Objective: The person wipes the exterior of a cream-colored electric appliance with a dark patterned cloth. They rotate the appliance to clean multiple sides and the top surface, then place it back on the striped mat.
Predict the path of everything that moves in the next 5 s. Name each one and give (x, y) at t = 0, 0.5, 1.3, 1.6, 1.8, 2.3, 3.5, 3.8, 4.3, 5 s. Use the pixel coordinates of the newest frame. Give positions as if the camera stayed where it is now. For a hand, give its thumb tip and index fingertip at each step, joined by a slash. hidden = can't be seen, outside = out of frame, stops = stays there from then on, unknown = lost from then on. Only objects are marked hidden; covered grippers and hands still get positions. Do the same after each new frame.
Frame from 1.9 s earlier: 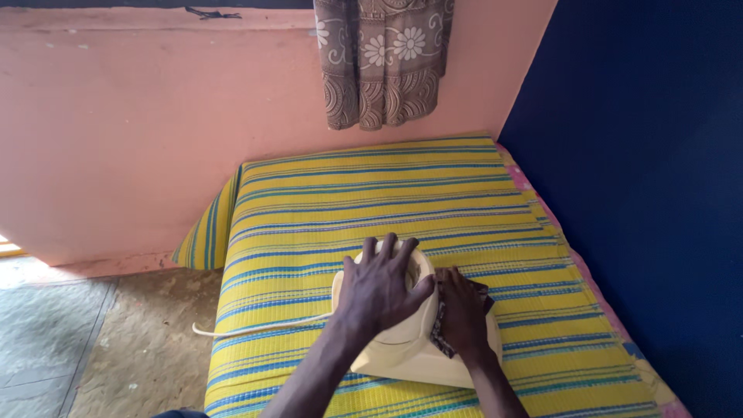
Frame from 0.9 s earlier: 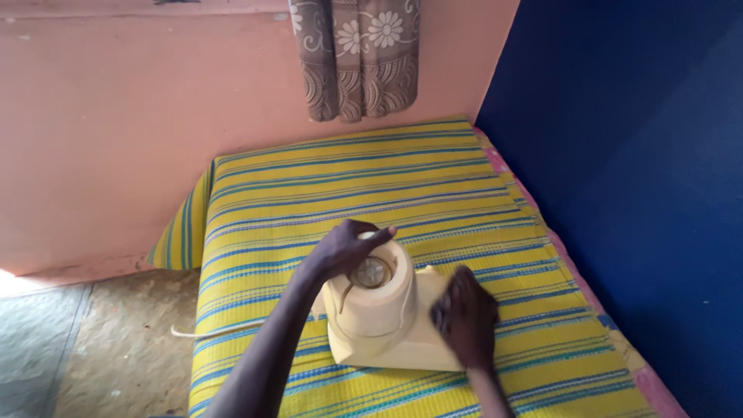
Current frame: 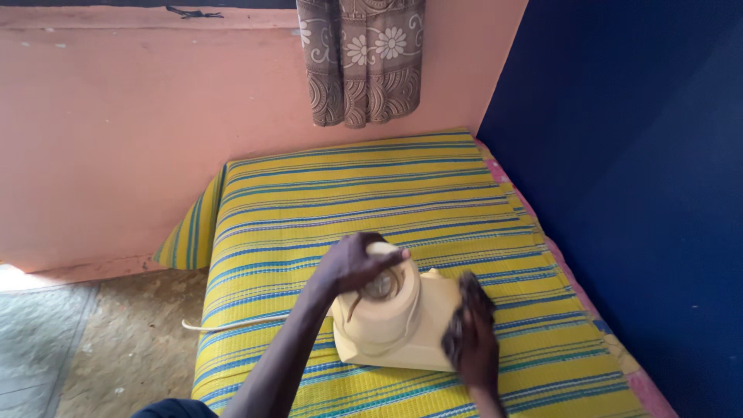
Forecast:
cream-colored blender base: (398, 313) (400, 337) (403, 352) (394, 357) (395, 352) (396, 358) (390, 338) (396, 334) (394, 330) (403, 309)
dark patterned cloth: (467, 317) (467, 293) (365, 322) (351, 316) (383, 373) (370, 314) (391, 320) (389, 327) (374, 282) (450, 321)
left hand: (410, 255)/(387, 253) (372, 383)/(389, 330) (362, 412)/(343, 358) (345, 395)/(325, 355) (355, 416)/(317, 360) outside/(328, 348) (355, 386)/(339, 299) (363, 385)/(348, 294) (372, 334)/(368, 297) (403, 236)/(380, 244)
right hand: (469, 316)/(467, 295) (474, 270)/(468, 262) (351, 322)/(338, 301) (332, 331)/(323, 307) (383, 408)/(369, 373) (355, 305)/(356, 275) (387, 318)/(372, 297) (393, 328)/(377, 316) (380, 271)/(362, 274) (444, 332)/(463, 301)

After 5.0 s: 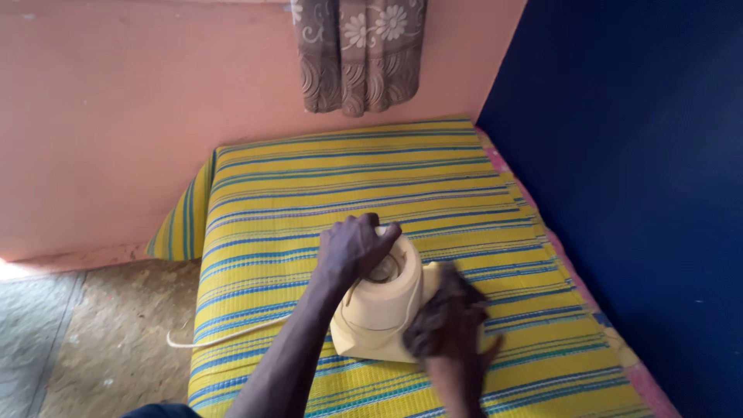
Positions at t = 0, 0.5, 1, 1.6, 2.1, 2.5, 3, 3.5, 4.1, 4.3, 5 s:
dark patterned cloth: (447, 312) (453, 297) (436, 343) (450, 325) (461, 298) (431, 344) (446, 292) (443, 308) (447, 350) (457, 314) (461, 351)
left hand: (399, 226)/(375, 233) (406, 217)/(389, 230) (415, 236)/(407, 232) (404, 253)/(407, 236) (408, 250)/(408, 235) (408, 248)/(409, 233) (405, 249)/(406, 233) stops
right hand: (441, 324)/(460, 292) (441, 297)/(446, 270) (419, 348)/(431, 316) (434, 327)/(454, 297) (454, 276)/(458, 264) (417, 352)/(427, 318) (426, 304)/(424, 265) (434, 306)/(433, 275) (430, 357)/(452, 324) (443, 307)/(458, 280) (441, 342)/(476, 319)

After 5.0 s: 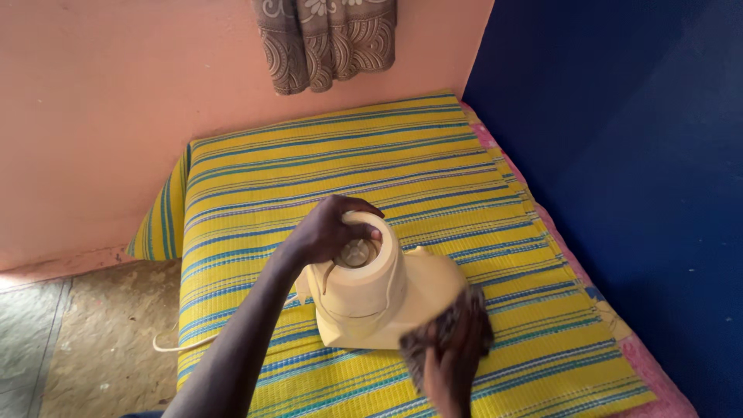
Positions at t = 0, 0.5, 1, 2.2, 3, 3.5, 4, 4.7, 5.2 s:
cream-colored blender base: (378, 289) (380, 289) (380, 293) (399, 290) (398, 282) (383, 282) (378, 273) (377, 279) (381, 284)
dark patterned cloth: (448, 337) (441, 326) (438, 291) (353, 308) (357, 295) (369, 335) (434, 316) (429, 269) (379, 362)
left hand: (380, 237)/(378, 222) (378, 233)/(378, 219) (383, 223)/(381, 212) (391, 204)/(385, 192) (388, 202)/(382, 191) (385, 204)/(380, 194) (380, 201)/(377, 193) stops
right hand: (428, 329)/(463, 303) (413, 330)/(439, 302) (420, 279)/(423, 253) (343, 329)/(330, 303) (338, 316)/(336, 273) (349, 354)/(374, 320) (405, 312)/(423, 297) (419, 256)/(415, 234) (337, 407)/(360, 349)

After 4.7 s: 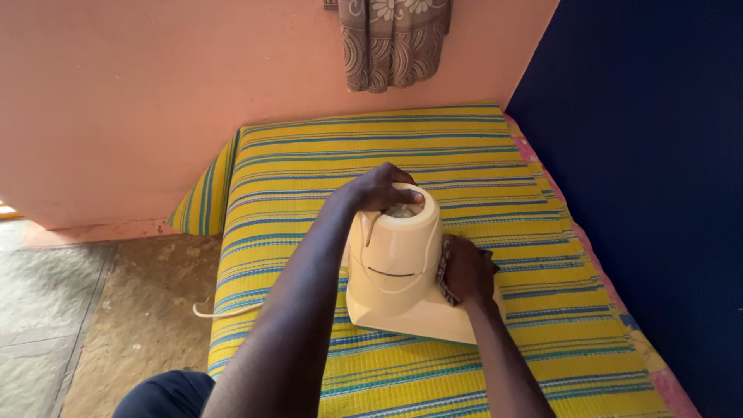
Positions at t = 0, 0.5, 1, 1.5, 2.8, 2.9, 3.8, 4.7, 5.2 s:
cream-colored blender base: (412, 272) (415, 277) (411, 272) (413, 274) (416, 283) (417, 285) (419, 289) (416, 291) (422, 285)
dark patterned cloth: (461, 269) (406, 352) (462, 350) (488, 289) (472, 287) (479, 284) (481, 293) (483, 311) (455, 329)
left hand: (420, 200)/(414, 191) (422, 197)/(415, 191) (417, 197)/(411, 193) (421, 198)/(414, 195) (423, 220)/(420, 212) (423, 225)/(421, 215) (430, 236)/(423, 218) (397, 182)/(399, 205) (373, 238)/(368, 213)
right hand: (452, 256)/(449, 234) (362, 390)/(389, 337) (419, 359)/(464, 335) (495, 263)/(492, 278) (463, 268)/(461, 261) (472, 259)/(468, 258) (478, 275)/(478, 254) (471, 296)/(472, 277) (437, 352)/(437, 320)

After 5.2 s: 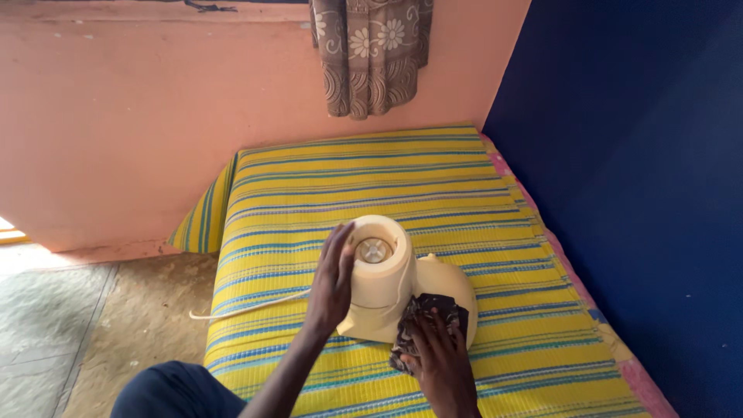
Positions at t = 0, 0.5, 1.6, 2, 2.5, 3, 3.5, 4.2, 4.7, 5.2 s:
cream-colored blender base: (396, 287) (397, 291) (397, 291) (394, 290) (390, 245) (393, 227) stops
dark patterned cloth: (430, 329) (425, 350) (322, 294) (356, 280) (372, 198) (381, 234) (382, 231) (394, 250) (402, 249) (391, 202)
left hand: (350, 244)/(347, 223) (385, 362)/(393, 355) (349, 320)/(329, 286) (384, 305)/(361, 268) (398, 209)/(376, 172) (402, 251)/(395, 217) (406, 248)/(396, 211) (417, 273)/(412, 238) (420, 271)/(418, 237) (409, 208)/(399, 175)
right hand: (414, 350)/(413, 320) (436, 379)/(420, 354) (460, 358)/(459, 339) (458, 347)/(463, 326) (430, 277)/(439, 260) (425, 248)/(437, 241) (437, 239)/(440, 244) (443, 231)/(452, 259) (444, 239)/(449, 240) (450, 238)/(444, 244)

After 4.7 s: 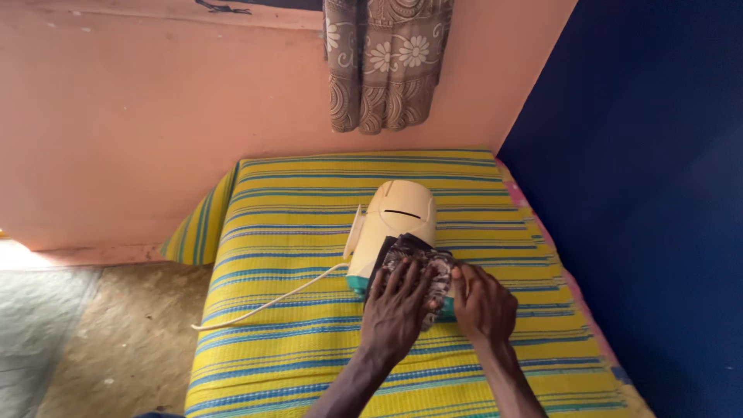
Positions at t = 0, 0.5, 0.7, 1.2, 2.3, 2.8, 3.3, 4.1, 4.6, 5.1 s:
cream-colored blender base: (407, 254) (408, 248) (405, 249) (413, 247) (416, 252) (417, 266) (410, 311) (404, 327) (398, 320) (398, 320)
dark patterned cloth: (410, 275) (399, 224) (384, 212) (400, 242) (395, 207) (382, 266) (362, 314) (391, 277) (436, 328) (451, 356)
left hand: (429, 301)/(427, 263) (419, 231)/(410, 195) (400, 205)/(382, 178) (420, 260)/(412, 227) (421, 209)/(412, 176) (410, 284)/(402, 243) (398, 338)/(361, 295) (446, 287)/(451, 257) (474, 350)/(483, 325) (354, 312)/(345, 263)
right hand: (456, 267)/(459, 268) (463, 266)/(454, 272) (461, 266)/(458, 275) (458, 262)/(460, 275) (457, 273)/(460, 268) (460, 287)/(462, 279) (444, 370)/(448, 336) (440, 384)/(443, 346) (501, 381)/(492, 368) (438, 359)/(462, 334)

